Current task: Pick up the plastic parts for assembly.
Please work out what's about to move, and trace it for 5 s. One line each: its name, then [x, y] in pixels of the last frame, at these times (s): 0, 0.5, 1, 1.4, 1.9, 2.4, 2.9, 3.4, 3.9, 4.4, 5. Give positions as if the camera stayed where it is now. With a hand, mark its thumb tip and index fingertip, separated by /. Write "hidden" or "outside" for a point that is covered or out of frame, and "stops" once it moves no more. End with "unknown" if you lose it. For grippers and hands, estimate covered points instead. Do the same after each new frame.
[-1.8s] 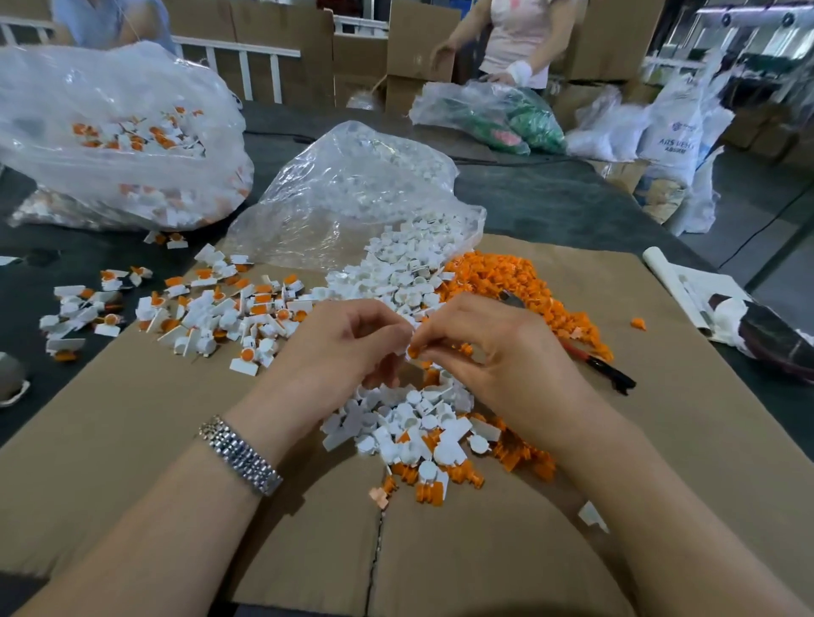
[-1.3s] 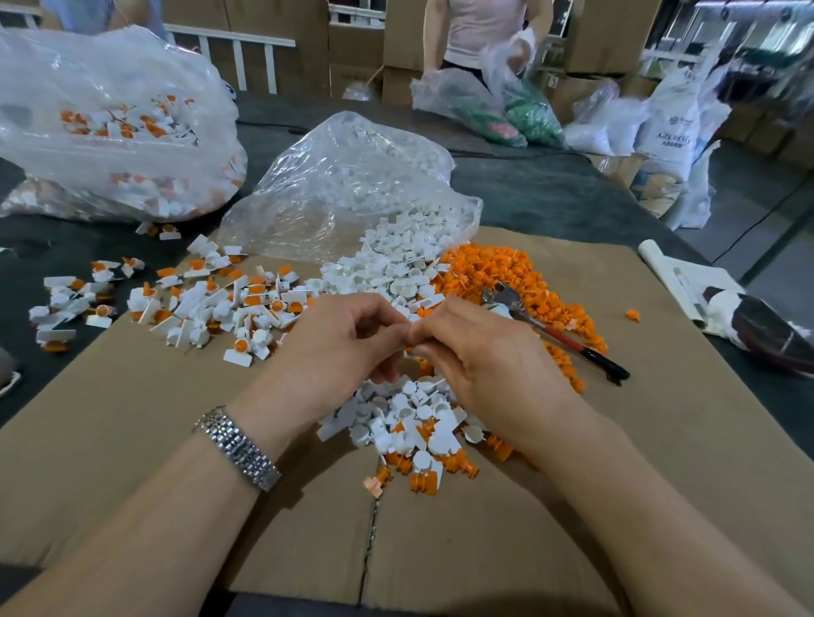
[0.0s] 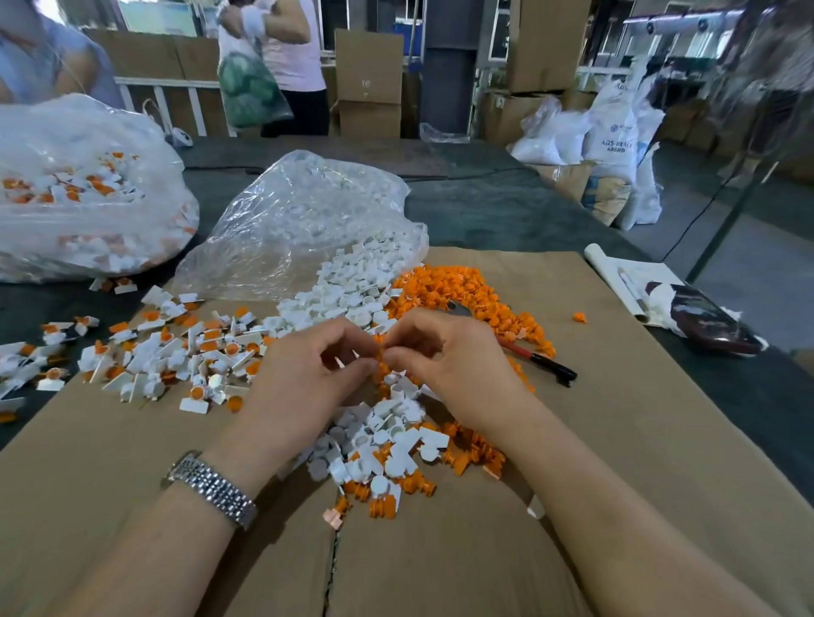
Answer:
small white plastic part: hidden hidden hidden [393, 325] [393, 317] [393, 320] [386, 319] [380, 331] [370, 320] [373, 328] [377, 322]
small orange plastic part: hidden hidden hidden [400, 328] [399, 317] [399, 320] [394, 321] [388, 328] [385, 320] [387, 327] [388, 331]
left hand: [378, 356]/[380, 352] [402, 357]/[412, 350] [383, 357]/[387, 351] [386, 346]/[387, 344] [383, 337]/[384, 338] [379, 330]/[398, 307] [384, 330]/[389, 323] [390, 348]/[388, 317] [370, 341]/[385, 312] [375, 340]/[387, 314] [378, 343]/[376, 334]
right hand: [384, 353]/[385, 346] [436, 313]/[433, 311] [411, 330]/[403, 323] [409, 327]/[401, 323] [404, 317]/[400, 312] [403, 323]/[399, 318] [400, 325]/[398, 320] [392, 325]/[389, 322] [392, 337]/[384, 307] [393, 340]/[387, 315] [392, 343]/[389, 319]

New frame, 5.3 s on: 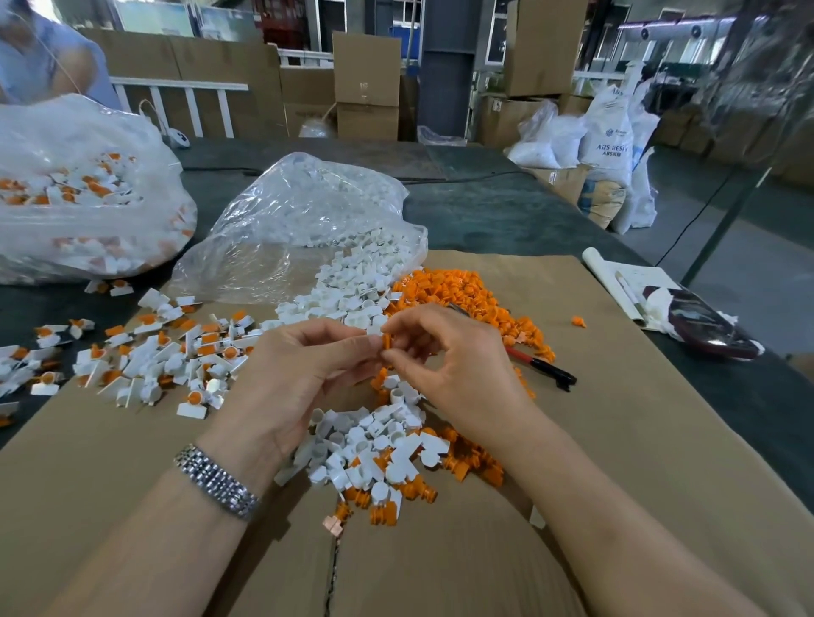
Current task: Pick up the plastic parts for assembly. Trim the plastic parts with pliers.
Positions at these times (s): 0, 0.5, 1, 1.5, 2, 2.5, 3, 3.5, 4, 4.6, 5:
pliers with red and black handles: [515, 354] [480, 354] [478, 320] [390, 378] [382, 375] [401, 332] [460, 344] [533, 373] stops
small white plastic part: [375, 333] [366, 329] [346, 315] [351, 311] [350, 317] [352, 314] hidden hidden hidden hidden hidden
small orange plastic part: [387, 341] [371, 329] [353, 313] [356, 309] [357, 315] [360, 310] hidden hidden hidden hidden hidden
small white plastic part: hidden hidden hidden hidden hidden hidden hidden hidden [348, 342] [366, 344] [365, 328]
small orange plastic part: hidden hidden hidden hidden hidden hidden hidden hidden hidden [388, 338] [391, 318]
left hand: [379, 351]/[372, 347] [368, 336]/[364, 330] [348, 316]/[346, 315] [345, 314]/[338, 317] [351, 320]/[346, 328] [342, 309]/[349, 320] [311, 335]/[314, 331] [357, 363]/[362, 346] [348, 337]/[358, 328] [372, 347]/[372, 336] [364, 333]/[368, 318]
right hand: [388, 351]/[387, 327] [454, 360]/[492, 346] [456, 324]/[451, 335] [372, 360]/[387, 391] [361, 357]/[395, 404] [405, 331]/[433, 371] [435, 348]/[474, 340] [403, 353]/[400, 350] [390, 379]/[397, 361] [392, 332]/[390, 324] [400, 317]/[400, 313]

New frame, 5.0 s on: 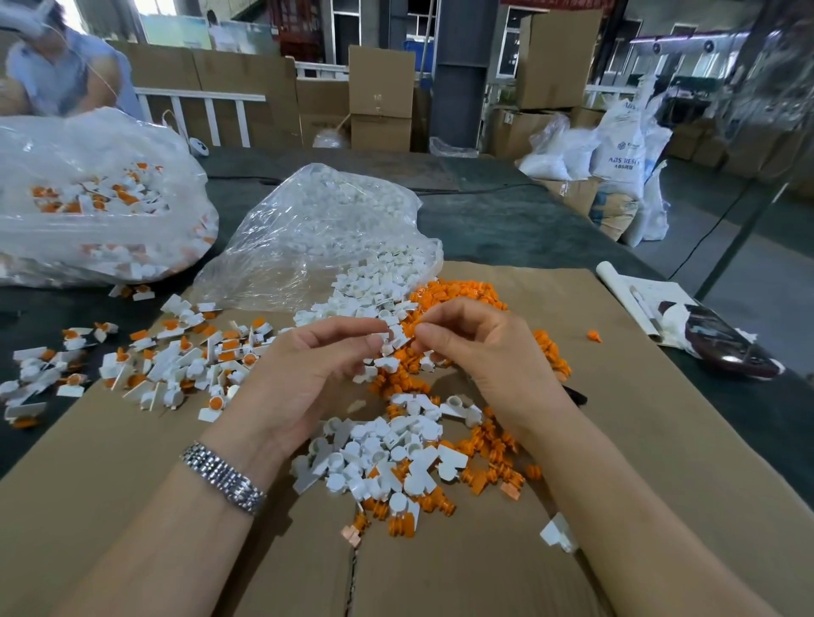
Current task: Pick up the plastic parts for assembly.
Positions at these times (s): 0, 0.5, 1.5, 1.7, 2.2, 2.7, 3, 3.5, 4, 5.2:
small orange plastic part: [411, 329] [403, 339] [404, 336] [402, 337] [404, 340] [409, 343] [400, 346] [403, 340] [403, 337] [402, 343]
left hand: [384, 344]/[387, 329] [389, 353]/[395, 341] [397, 354]/[391, 311] [392, 356]/[401, 328] [392, 363]/[401, 337] [396, 349]/[402, 338] [396, 352]/[394, 345] [389, 347]/[397, 340] [393, 341]/[394, 334] [400, 346]/[396, 337]
right hand: [420, 328]/[419, 324] [411, 333]/[411, 330] [407, 335]/[407, 332] [412, 338]/[408, 332] [407, 349]/[413, 342] [409, 354]/[410, 336] [398, 361]/[402, 330] [402, 351]/[404, 329] [408, 345]/[398, 325] [400, 359]/[402, 339]

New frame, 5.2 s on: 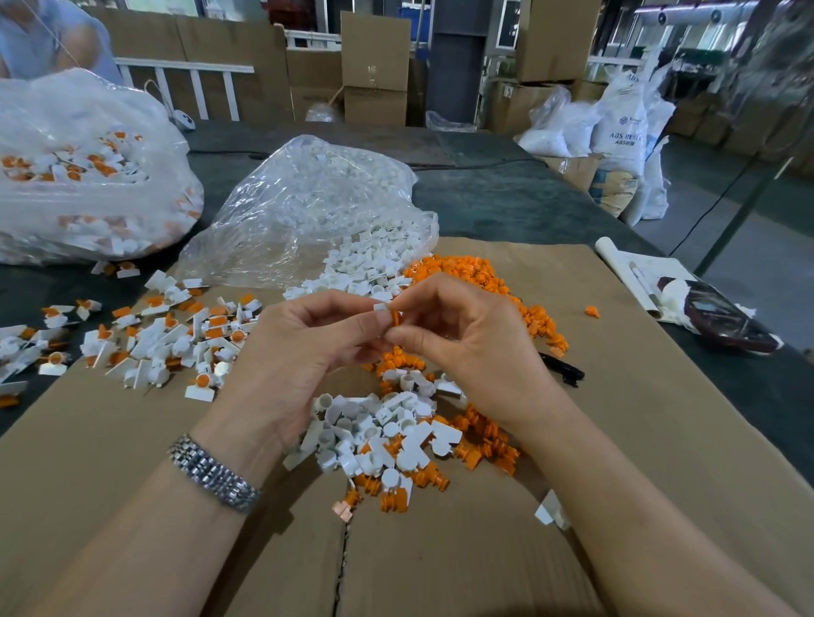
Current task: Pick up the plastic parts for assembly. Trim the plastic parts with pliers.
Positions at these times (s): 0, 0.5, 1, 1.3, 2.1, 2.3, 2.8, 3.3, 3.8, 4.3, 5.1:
pliers with red and black handles: [546, 361] [486, 358] [471, 321] [416, 353] [416, 354] [426, 353] [473, 346] [533, 357] stops
small white plastic part: [382, 309] [373, 307] [343, 288] [339, 286] [354, 300] [359, 302] [366, 312] [372, 330] [381, 342] hidden hidden
small orange plastic part: [394, 317] [383, 308] [356, 291] [349, 288] [363, 297] [366, 297] [373, 314] [381, 335] hidden hidden hidden
left hand: [392, 319]/[388, 310] [377, 310]/[377, 300] [352, 294]/[349, 288] [347, 289]/[343, 288] [356, 305]/[357, 302] [352, 298]/[358, 302] [359, 304]/[364, 294] [373, 326]/[380, 317] [385, 340]/[389, 339] [322, 310]/[338, 315] [378, 355]/[378, 334]
right hand: [393, 333]/[394, 312] [459, 360]/[493, 336] [434, 322]/[446, 356] [388, 344]/[404, 378] [379, 344]/[403, 378] [387, 344]/[412, 389] [437, 353]/[472, 340] [404, 334]/[393, 309] [392, 350]/[383, 346] [456, 326]/[448, 322] [400, 353]/[397, 342]

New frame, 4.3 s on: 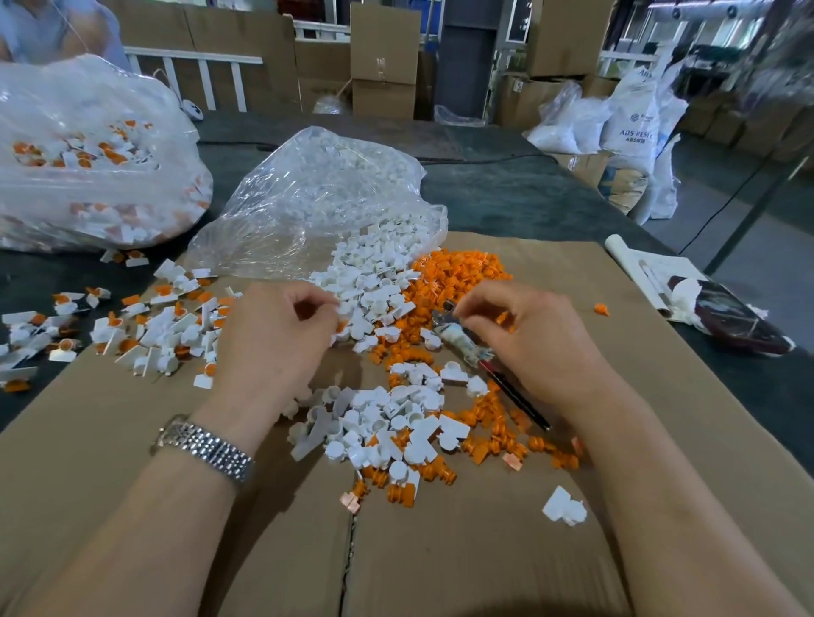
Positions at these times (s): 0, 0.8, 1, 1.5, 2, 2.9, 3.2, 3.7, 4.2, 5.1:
small white plastic part: hidden hidden hidden [375, 332] [398, 317] [403, 313] [400, 299] [397, 297] [396, 299] [394, 304]
left hand: [332, 300]/[348, 306] [387, 347]/[387, 327] [384, 336]/[382, 321] [376, 333]/[379, 321] [402, 331]/[399, 311] [398, 317]/[409, 310] [408, 327]/[397, 303] [399, 312]/[400, 292] [391, 316]/[402, 292] [402, 322]/[400, 313]
right hand: [466, 320]/[458, 316] [409, 346]/[405, 335] [420, 331]/[414, 320] [415, 334]/[415, 327] [421, 307]/[416, 308] [419, 307]/[415, 303] [417, 305]/[417, 303] [415, 310]/[421, 298] [419, 312]/[415, 283] [411, 324]/[411, 302]

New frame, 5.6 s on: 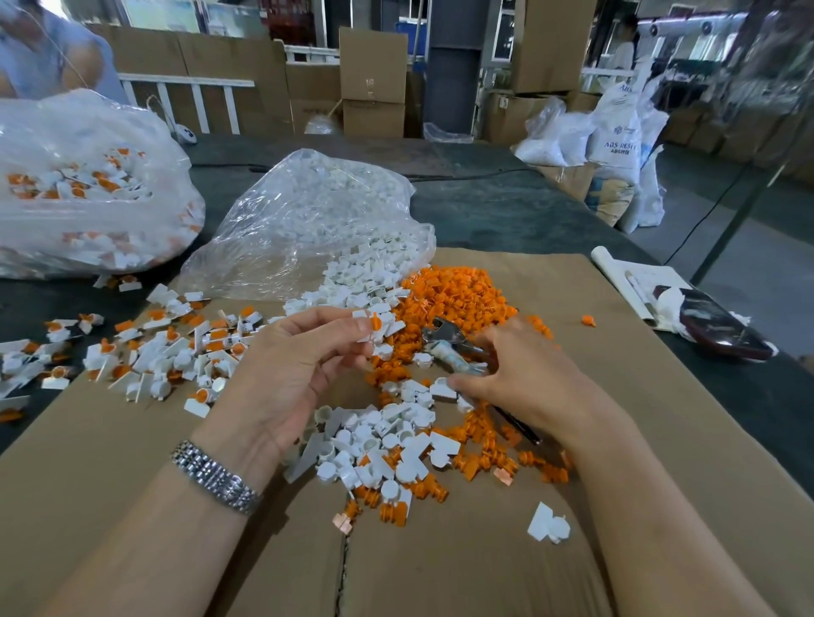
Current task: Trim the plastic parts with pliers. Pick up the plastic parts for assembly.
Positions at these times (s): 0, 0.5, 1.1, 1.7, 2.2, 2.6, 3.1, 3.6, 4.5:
pliers with red and black handles: [486, 370] [485, 324] [407, 370] [406, 370] [474, 340] [520, 353] stops
small white plastic part: [365, 321] [345, 306] [349, 303] [356, 314] hidden hidden hidden hidden hidden
small orange plastic part: [375, 323] [356, 306] [360, 304] [363, 310] hidden hidden hidden hidden hidden
small white plastic part: hidden hidden hidden hidden hidden hidden [376, 359] [373, 334] [381, 319]
small orange plastic part: hidden hidden hidden hidden hidden hidden hidden [393, 342] [390, 323]
left hand: [371, 330]/[369, 320] [352, 311]/[351, 304] [353, 309]/[352, 307] [349, 306]/[358, 309] [312, 327]/[321, 312] [372, 359]/[385, 341] [392, 358]/[393, 341] [369, 333]/[378, 326] [375, 338]/[383, 313]
right hand: [444, 375]/[473, 339] [452, 334]/[460, 348] [392, 359]/[403, 388] [377, 343]/[406, 397] [438, 355]/[477, 344] [395, 360]/[396, 347] [395, 356]/[407, 353] [392, 344]/[399, 336] [402, 323]/[393, 313]

